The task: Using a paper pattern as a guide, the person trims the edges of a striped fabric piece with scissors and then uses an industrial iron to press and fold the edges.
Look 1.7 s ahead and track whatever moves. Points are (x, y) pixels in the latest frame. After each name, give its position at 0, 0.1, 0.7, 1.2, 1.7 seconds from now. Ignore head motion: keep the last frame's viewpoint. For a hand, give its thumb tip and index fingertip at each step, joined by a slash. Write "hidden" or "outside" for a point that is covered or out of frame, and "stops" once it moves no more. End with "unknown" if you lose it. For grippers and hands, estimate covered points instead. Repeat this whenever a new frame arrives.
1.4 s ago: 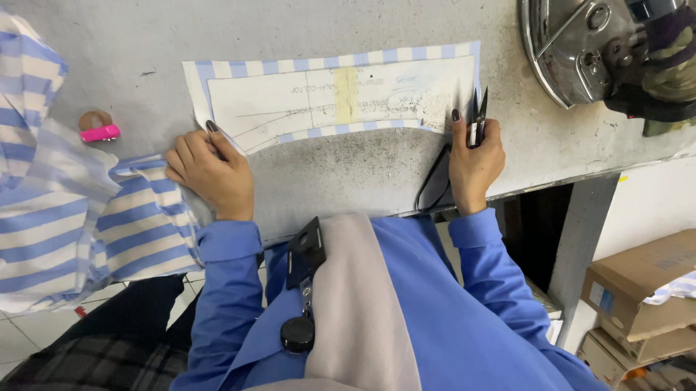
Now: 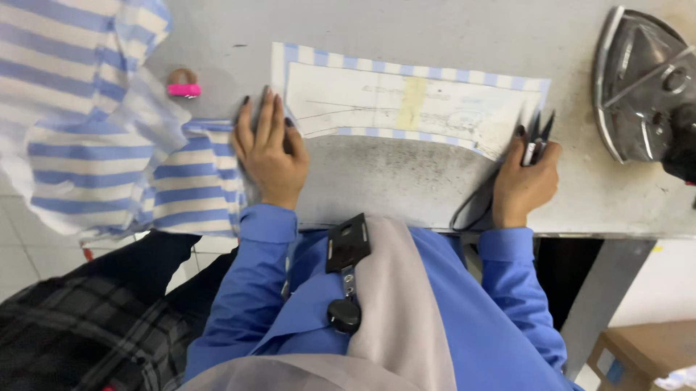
left hand: (284, 125)/(281, 98) (280, 125)/(271, 99) (286, 125)/(276, 99) (300, 110)/(296, 88) (306, 112)/(305, 94)

